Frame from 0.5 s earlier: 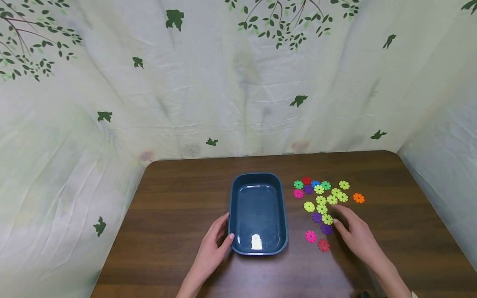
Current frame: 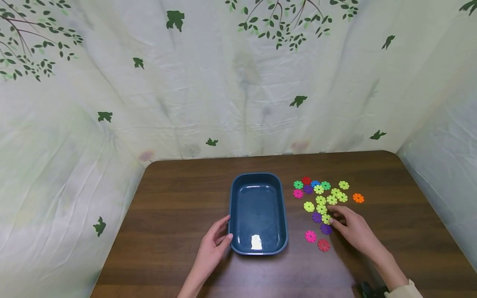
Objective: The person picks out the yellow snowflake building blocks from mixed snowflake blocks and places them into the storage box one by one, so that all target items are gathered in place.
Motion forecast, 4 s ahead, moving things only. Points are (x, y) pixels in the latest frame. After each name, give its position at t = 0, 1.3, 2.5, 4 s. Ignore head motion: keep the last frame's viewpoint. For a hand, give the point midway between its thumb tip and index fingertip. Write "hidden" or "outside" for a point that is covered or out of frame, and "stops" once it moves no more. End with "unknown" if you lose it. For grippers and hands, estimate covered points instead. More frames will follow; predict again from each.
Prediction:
yellow snowflake block: (326, 219) (326, 218) (310, 213) (276, 213)
right hand: (320, 213) (320, 215) (304, 211) (267, 212)

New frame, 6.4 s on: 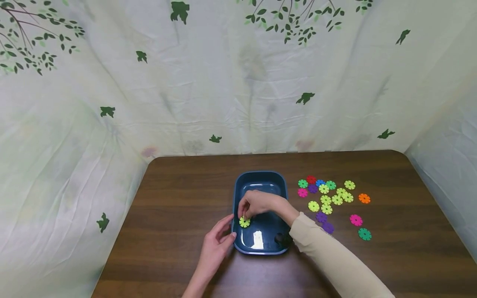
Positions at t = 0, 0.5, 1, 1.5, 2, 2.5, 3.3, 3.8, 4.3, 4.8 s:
right hand: (236, 219) (238, 224) (237, 223) (237, 216) (239, 215) (246, 220) (276, 209) (301, 207) (309, 205) (307, 204)

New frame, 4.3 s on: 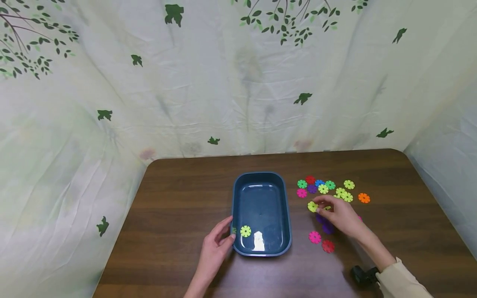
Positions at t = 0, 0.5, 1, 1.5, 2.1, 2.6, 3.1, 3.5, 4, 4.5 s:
yellow snowflake block: (313, 206) (313, 206) (312, 207) (313, 206) (311, 207) (305, 202) (292, 199) (281, 202) (268, 208) (260, 209)
right hand: (308, 205) (306, 205) (305, 206) (305, 206) (306, 206) (298, 202) (286, 198) (273, 200) (261, 206) (251, 208)

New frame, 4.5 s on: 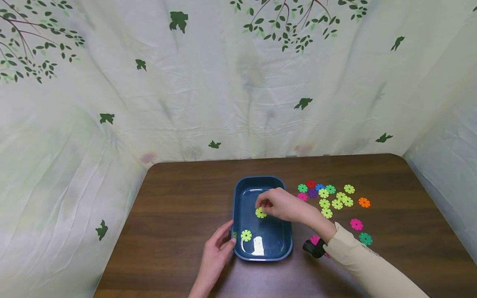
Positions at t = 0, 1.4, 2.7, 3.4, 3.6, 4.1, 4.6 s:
yellow snowflake block: (261, 213) (246, 216) (246, 224) stops
right hand: (252, 211) (237, 212) (237, 216) (238, 207) (239, 206) (249, 208) (262, 210)

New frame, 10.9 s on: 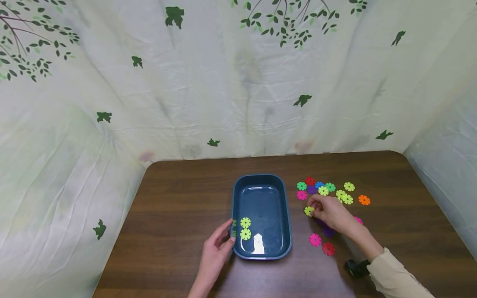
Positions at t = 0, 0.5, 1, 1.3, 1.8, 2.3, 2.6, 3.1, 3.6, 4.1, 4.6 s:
yellow snowflake block: (309, 211) (306, 208) (300, 201) (293, 198) (281, 201) (270, 202) (266, 206) (258, 209) (250, 207) (246, 209) (246, 211)
right hand: (303, 211) (300, 207) (294, 201) (288, 197) (274, 201) (262, 202) (257, 205) (249, 207) (241, 204) (238, 206) (238, 208)

